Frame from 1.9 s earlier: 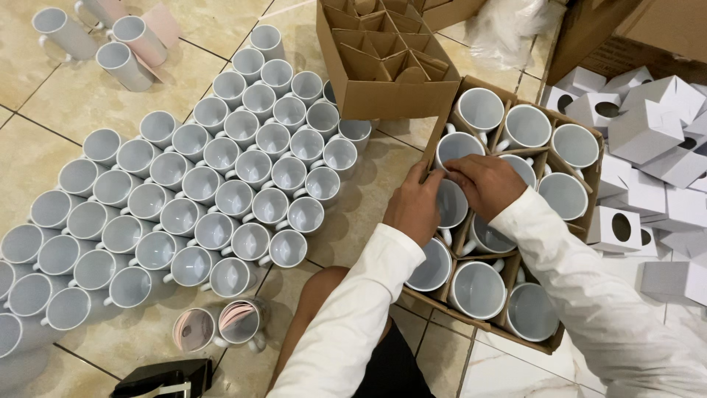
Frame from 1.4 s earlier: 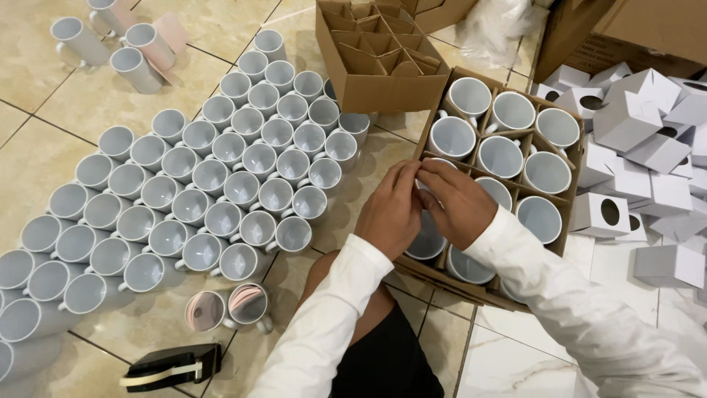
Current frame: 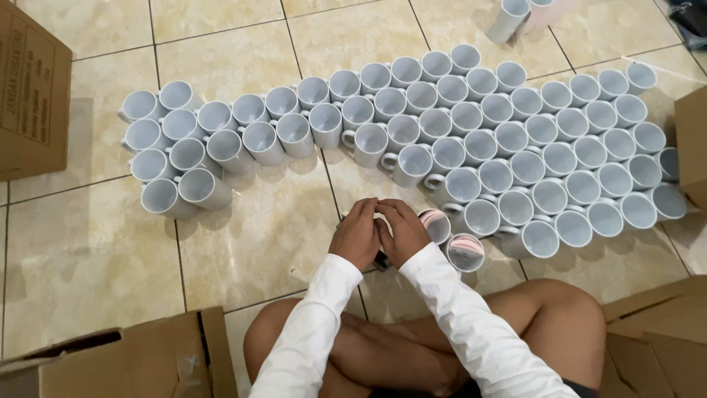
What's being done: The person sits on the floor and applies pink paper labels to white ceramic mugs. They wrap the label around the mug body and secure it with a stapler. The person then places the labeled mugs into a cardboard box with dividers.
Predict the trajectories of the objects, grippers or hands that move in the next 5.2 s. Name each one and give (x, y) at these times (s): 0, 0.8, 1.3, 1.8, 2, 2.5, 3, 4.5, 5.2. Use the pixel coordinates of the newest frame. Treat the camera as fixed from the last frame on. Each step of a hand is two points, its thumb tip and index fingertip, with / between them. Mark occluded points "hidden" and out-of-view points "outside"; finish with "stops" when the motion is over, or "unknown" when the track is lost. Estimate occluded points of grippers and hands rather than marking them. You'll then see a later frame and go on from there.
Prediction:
white ceramic mug: (370, 145) (366, 151) (435, 259) (423, 240) (414, 225) (396, 215) (398, 207) (424, 224) (426, 226)
left hand: (372, 223)/(376, 199) (354, 175)/(354, 154) (422, 247)/(424, 219) (430, 229)/(430, 232) (413, 218)/(413, 220) (397, 209)/(396, 214) (403, 207)/(402, 214) (421, 229)/(427, 229) (421, 228)/(427, 237)
right hand: (379, 220)/(373, 209) (366, 173)/(365, 170) (433, 224)/(431, 228) (441, 245)/(439, 213) (444, 237)/(449, 207) (439, 221)/(441, 211) (453, 215)/(455, 212) (437, 241)/(437, 212) (436, 250)/(438, 220)

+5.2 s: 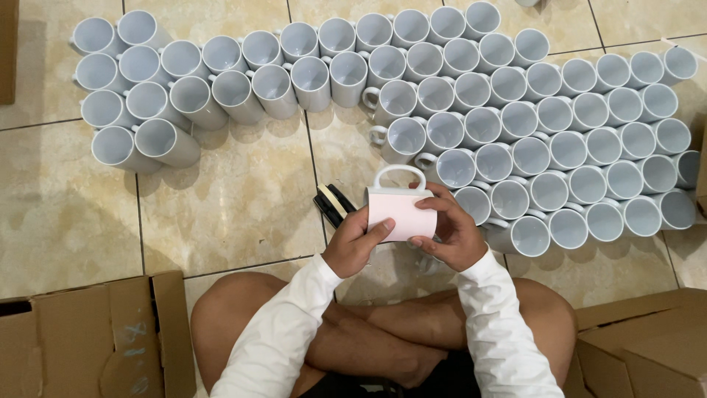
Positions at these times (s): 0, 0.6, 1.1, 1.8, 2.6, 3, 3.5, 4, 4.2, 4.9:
white ceramic mug: (400, 213) (405, 215) (408, 217) (407, 218) (408, 217) (403, 215) (346, 191) (311, 193) stops
pink paper label: (402, 217) (409, 218) (411, 221) (412, 221) (412, 222) (404, 219) (349, 194) (314, 197) stops
left hand: (392, 217)/(398, 227) (397, 250)/(387, 186) (396, 249)/(393, 194) (398, 252)/(396, 198) (396, 249)/(394, 198) (389, 248)/(383, 196) (346, 227)/(320, 179) (318, 228)/(284, 187) (317, 223)/(281, 182) (317, 223)/(284, 180)
right hand: (409, 241)/(416, 208) (417, 245)/(427, 212) (419, 248)/(429, 213) (418, 248)/(430, 213) (420, 248)/(430, 213) (439, 262)/(446, 185) (365, 245)/(365, 228) (364, 234)/(364, 232) (364, 233)/(364, 233) (371, 248)/(382, 238)

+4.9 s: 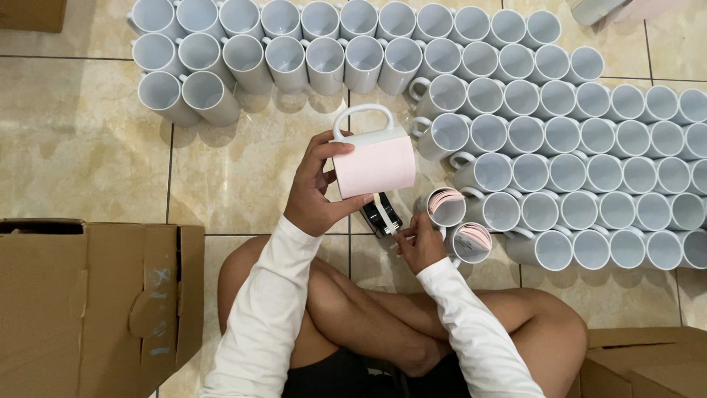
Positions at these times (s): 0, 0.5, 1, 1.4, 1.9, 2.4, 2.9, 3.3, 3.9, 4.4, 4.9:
white ceramic mug: (373, 164) (381, 170) (425, 200) (427, 210) (424, 220) (425, 223) (420, 209) (377, 167) (383, 174) (377, 168) (376, 167)
pink paper label: (374, 168) (385, 174) (430, 207) (433, 220) (430, 230) (432, 233) (428, 216) (383, 169) (385, 176) (378, 170) (377, 169)
left hand: (371, 199)/(348, 151) (380, 203)/(363, 158) (413, 229)/(414, 189) (416, 237)/(428, 206) (412, 244)/(432, 218) (415, 248)/(434, 222) (409, 237)/(419, 201) (379, 197)/(359, 153) (382, 206)/(361, 160) (376, 202)/(352, 154) (375, 202)/(350, 152)
right hand: (397, 237)/(410, 229) (407, 228)/(412, 217) (472, 202)/(474, 206) (443, 206)/(445, 205) (442, 205)/(461, 192) (440, 208)/(465, 196) (428, 240)/(461, 186) (391, 229)/(394, 217) (393, 224)/(392, 221) (400, 234)/(413, 233) (398, 246)/(405, 250)

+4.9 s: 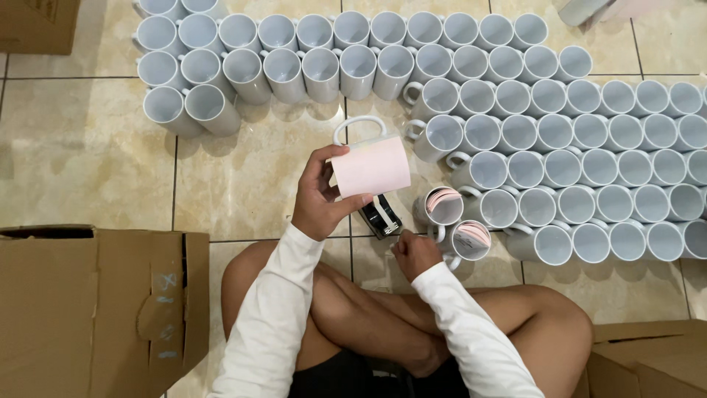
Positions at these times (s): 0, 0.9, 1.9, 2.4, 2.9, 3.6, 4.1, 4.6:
white ceramic mug: (370, 167) (400, 176) (408, 188) (411, 188) (417, 194) (426, 191) (425, 180) (413, 200)
pink paper label: (371, 169) (402, 179) (411, 191) (413, 191) (418, 198) (429, 196) (426, 175) hidden
left hand: (371, 201)/(345, 154) (398, 207)/(375, 166) (404, 220)/(386, 174) (407, 221)/(387, 176) (411, 232)/(394, 182) (419, 222)/(398, 207) (411, 208)/(413, 186) (397, 195)/(403, 204)
right hand: (398, 247)/(406, 251) (434, 212)/(450, 198) (414, 226)/(444, 181) (421, 214)/(434, 196) (423, 223)/(448, 199) (437, 216)/(448, 202) (445, 213)/(443, 205) (427, 223)/(444, 209)

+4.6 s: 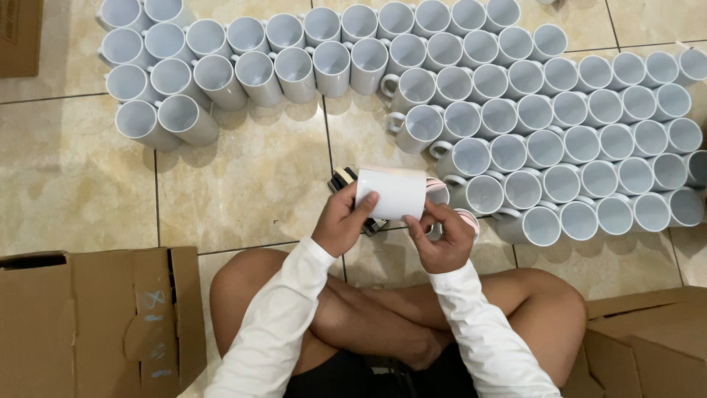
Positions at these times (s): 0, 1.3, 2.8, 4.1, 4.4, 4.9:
white ceramic mug: (391, 195) (375, 183) (392, 200) (407, 206) stops
pink paper label: hidden (460, 224) (395, 201) (412, 205) (408, 207) (406, 206)
left hand: (374, 191)/(382, 200) (374, 195)/(367, 174) (386, 210)/(386, 182) (397, 226)/(373, 169) (394, 231)/(377, 165) (396, 234)/(384, 169)
right hand: (407, 216)/(423, 200) (468, 222)/(468, 216) (401, 223)/(411, 191) (421, 227)/(431, 190) (421, 229)/(430, 189) (418, 232)/(426, 193)

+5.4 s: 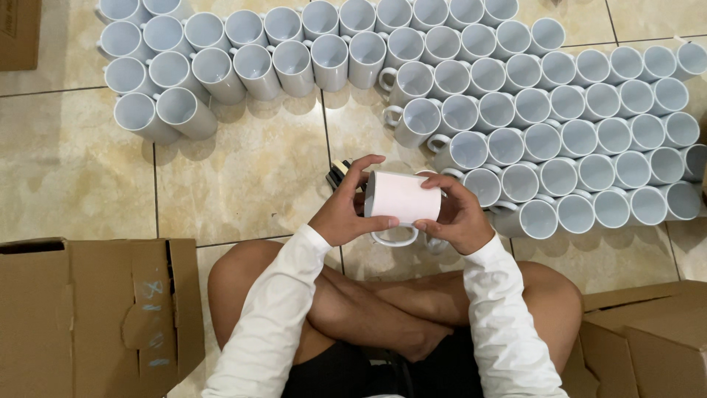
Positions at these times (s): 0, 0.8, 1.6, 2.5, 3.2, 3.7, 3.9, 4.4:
white ceramic mug: (403, 199) (403, 203) (401, 204) (386, 190) (384, 188) (390, 195) stops
pink paper label: (407, 199) (407, 204) (404, 205) (390, 191) (393, 189) (399, 201) stops
left hand: (394, 226)/(381, 160) (396, 227)/(394, 179) (395, 229)/(389, 182) (384, 217)/(372, 170) (383, 216)/(367, 166) (391, 222)/(380, 176) stops
right hand: (417, 225)/(427, 188) (417, 228)/(427, 190) (429, 235)/(430, 179) (416, 203)/(430, 181) (425, 200)/(434, 177) (437, 190)/(438, 188) (440, 187)/(439, 196) (419, 210)/(429, 187)

